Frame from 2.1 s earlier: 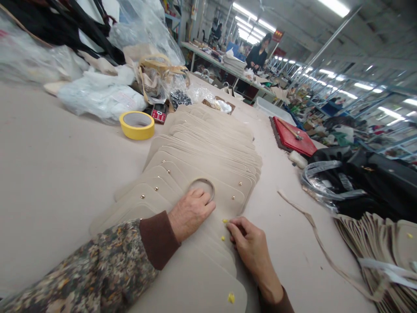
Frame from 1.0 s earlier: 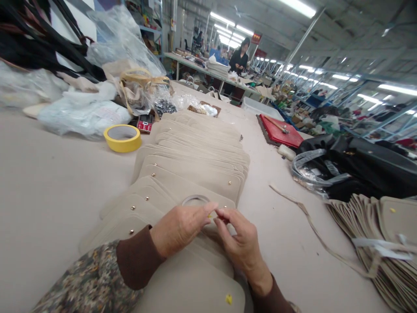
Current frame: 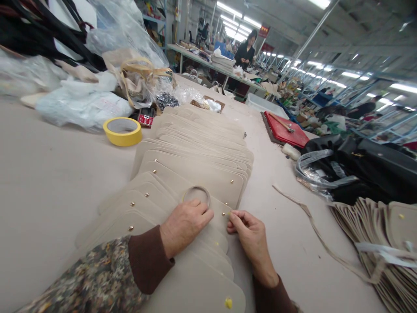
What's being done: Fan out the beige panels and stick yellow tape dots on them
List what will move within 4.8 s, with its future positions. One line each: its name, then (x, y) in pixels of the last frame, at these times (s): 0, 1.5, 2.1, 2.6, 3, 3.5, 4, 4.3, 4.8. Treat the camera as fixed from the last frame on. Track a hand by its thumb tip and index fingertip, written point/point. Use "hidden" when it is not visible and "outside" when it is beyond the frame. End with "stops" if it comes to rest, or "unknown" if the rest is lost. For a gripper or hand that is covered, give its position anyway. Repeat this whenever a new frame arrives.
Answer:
thin, nearly empty tape roll: (197, 199) (195, 200) (202, 212) (210, 207) (199, 197) (201, 192) (197, 200) stops
beige studded panel: hidden hidden hidden (189, 189) (189, 189) (187, 186) (186, 200) stops
yellow tape dot: (231, 213) (220, 219) (221, 230) (221, 230) (221, 230) hidden hidden hidden hidden
yellow tape dot: hidden hidden hidden hidden (236, 212) (231, 210) (221, 222) (219, 220) hidden
left hand: (206, 219)/(204, 221) (205, 216)/(202, 220) (218, 225)/(224, 207) (227, 218)/(219, 222) (214, 210)/(211, 213) (211, 211)/(209, 212) (208, 219)/(205, 221) stops
right hand: (231, 213)/(229, 216) (222, 219)/(221, 225) (228, 227)/(225, 221) (233, 221)/(228, 222) (236, 210)/(234, 214) (232, 210)/(230, 212) (223, 223)/(222, 229) (223, 222)/(221, 219) (224, 224)/(220, 227)

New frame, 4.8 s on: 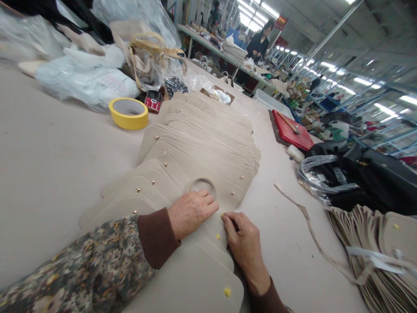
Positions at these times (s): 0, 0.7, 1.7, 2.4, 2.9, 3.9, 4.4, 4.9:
thin, nearly empty tape roll: (202, 192) (210, 200) (211, 200) (216, 197) (202, 190) (202, 190) (209, 198) (212, 202)
yellow tape dot: hidden hidden hidden (235, 207) (230, 207) (227, 206) (218, 233) (218, 233)
left hand: (212, 211)/(209, 214) (222, 213)/(234, 197) (225, 216)/(229, 206) (228, 209)/(223, 216) (210, 211)/(207, 214) (210, 209)/(207, 213) (219, 211)/(234, 200) (221, 219)/(229, 213)
right hand: (228, 218)/(223, 220) (237, 215)/(232, 209) (229, 216)/(223, 218) (239, 206)/(237, 211) (231, 208)/(229, 212) (230, 205)/(227, 209) (231, 214)/(226, 213) (231, 220)/(224, 223)

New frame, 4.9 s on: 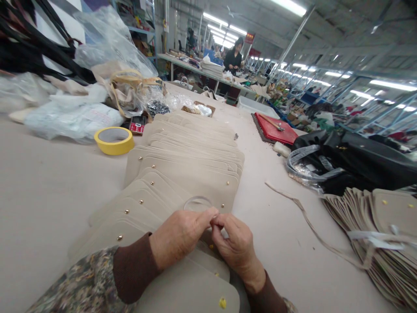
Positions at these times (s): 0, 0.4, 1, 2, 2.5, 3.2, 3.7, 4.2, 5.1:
thin, nearly empty tape roll: (198, 210) (202, 208) (193, 194) (187, 202) (186, 202) (191, 206) (199, 209) (200, 208) (197, 203)
beige studded panel: (182, 184) (182, 184) (182, 183) (177, 199) (177, 200) hidden hidden hidden hidden
beige studded panel: hidden hidden hidden hidden hidden (181, 188) (181, 188) (181, 188) (182, 200)
yellow tape dot: hidden hidden (229, 210) (216, 220) (217, 222) hidden hidden hidden hidden
left hand: (208, 226)/(216, 218) (216, 222)/(213, 234) (203, 211)/(201, 212) (195, 219)/(196, 222) (194, 217)/(195, 222) (202, 214)/(214, 199) (210, 222)/(217, 214) (215, 216)/(212, 226) (207, 223)/(205, 225)
right hand: (219, 225)/(212, 229) (219, 217)/(218, 222) (227, 210)/(227, 215) (218, 219)/(217, 227) (221, 225)/(219, 228) (219, 225)/(217, 234) (218, 222)/(211, 226) (220, 216)/(219, 220) (221, 218)/(221, 224)

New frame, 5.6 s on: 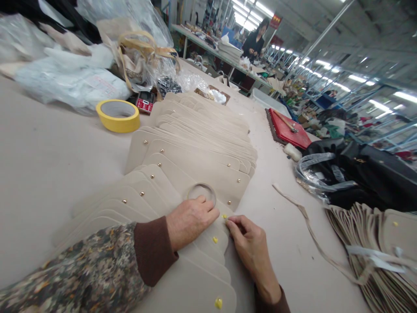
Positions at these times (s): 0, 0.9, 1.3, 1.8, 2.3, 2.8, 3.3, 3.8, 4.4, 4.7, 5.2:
thin, nearly empty tape roll: (201, 197) (210, 204) (207, 205) (206, 189) (202, 193) (202, 192) (202, 193) (209, 196) (210, 202) (208, 202) (206, 203)
beige studded panel: hidden (192, 178) (192, 178) (191, 178) (189, 186) (188, 185) (188, 185) hidden hidden hidden hidden
yellow tape dot: (225, 217) (225, 228) (225, 228) (225, 228) hidden hidden hidden hidden hidden hidden hidden
yellow tape dot: hidden hidden hidden (242, 207) (227, 209) (225, 206) (225, 208) hidden hidden hidden hidden
left hand: (211, 217)/(208, 220) (223, 220)/(233, 202) (220, 218)/(217, 222) (219, 204)/(216, 209) (213, 211)/(210, 214) (212, 211)/(209, 214) (212, 208)/(210, 213) (220, 210)/(228, 208) (221, 218)/(224, 216) (221, 213)/(216, 222) (220, 214)/(215, 222)
right hand: (230, 221)/(227, 225) (232, 221)/(227, 213) (231, 222)/(222, 223) (242, 207)/(239, 209) (228, 209)/(226, 214) (229, 207)/(227, 207) (229, 208)/(226, 212) (224, 221)/(223, 225) (231, 220)/(224, 223) (229, 218)/(224, 219) (229, 217)/(224, 216)

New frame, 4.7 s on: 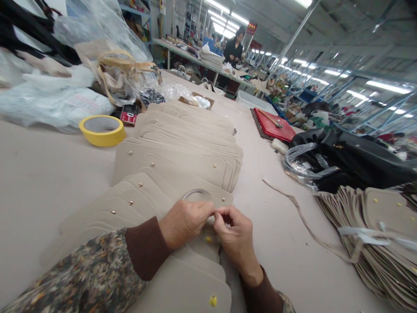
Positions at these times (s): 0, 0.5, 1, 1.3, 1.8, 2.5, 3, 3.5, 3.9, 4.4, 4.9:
thin, nearly empty tape roll: (197, 203) (195, 204) (191, 198) (191, 200) (191, 200) (192, 194) (184, 182) (174, 184) (172, 185) stops
fanned stack of beige panels: (182, 144) (182, 144) (182, 144) (182, 144) (182, 144) (182, 144) (182, 144) (184, 147) (186, 147) (186, 154) (186, 157)
beige studded panel: (180, 187) (180, 187) (178, 193) (178, 197) (177, 195) (177, 195) hidden hidden hidden hidden hidden
yellow tape dot: hidden hidden (228, 207) (220, 212) (218, 214) (216, 213) (218, 212) hidden hidden hidden hidden
left hand: (209, 212)/(206, 221) (208, 213)/(205, 221) (201, 211)/(199, 217) (200, 213)/(200, 219) (198, 214)/(199, 219) (198, 207)/(200, 212) (192, 199)/(193, 200) (175, 198)/(180, 204) (175, 199)/(181, 203) (176, 196)/(178, 202) (174, 199)/(181, 203)
right hand: (218, 215)/(214, 217) (219, 214)/(214, 215) (228, 207)/(227, 208) (221, 211)/(222, 215) (220, 214)/(217, 216) (220, 215)/(217, 218) (222, 212)/(218, 209) (216, 182)/(211, 175) (195, 170)/(199, 156) (195, 181)/(198, 165) (225, 172)/(237, 159)

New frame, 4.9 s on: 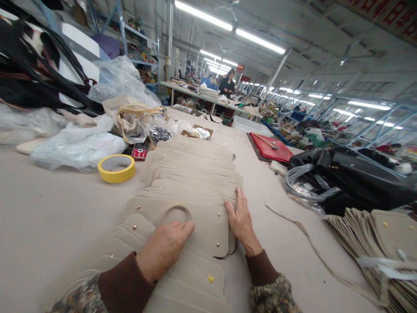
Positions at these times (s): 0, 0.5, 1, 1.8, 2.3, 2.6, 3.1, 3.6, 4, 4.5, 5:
thin, nearly empty tape roll: (177, 220) (194, 229) (196, 227) (192, 235) (192, 241) (192, 240) (191, 241) (191, 241) (191, 241) (191, 242) (199, 235)
yellow tape dot: hidden hidden hidden (220, 251) (218, 257) (214, 257) (215, 252) (215, 256) (214, 253) (214, 254) hidden
left hand: (180, 234)/(187, 238) (204, 244)/(213, 222) (207, 247)/(211, 246) (202, 253)/(202, 257) (202, 258)/(203, 262) (202, 256)/(204, 262) (201, 257)/(203, 262) (203, 256)/(204, 261) (202, 255)/(204, 260) (203, 255)/(204, 260) (208, 249)/(217, 244)
right hand: (228, 201)/(238, 188) (221, 238)/(216, 233) (219, 245)/(212, 252) (222, 249)/(222, 257) (218, 256)/(220, 267) (216, 258)/(216, 267) (215, 253)/(216, 263) (216, 258)/(217, 266) (216, 253)/(217, 253) (218, 256)/(215, 259) (221, 258)/(225, 277)

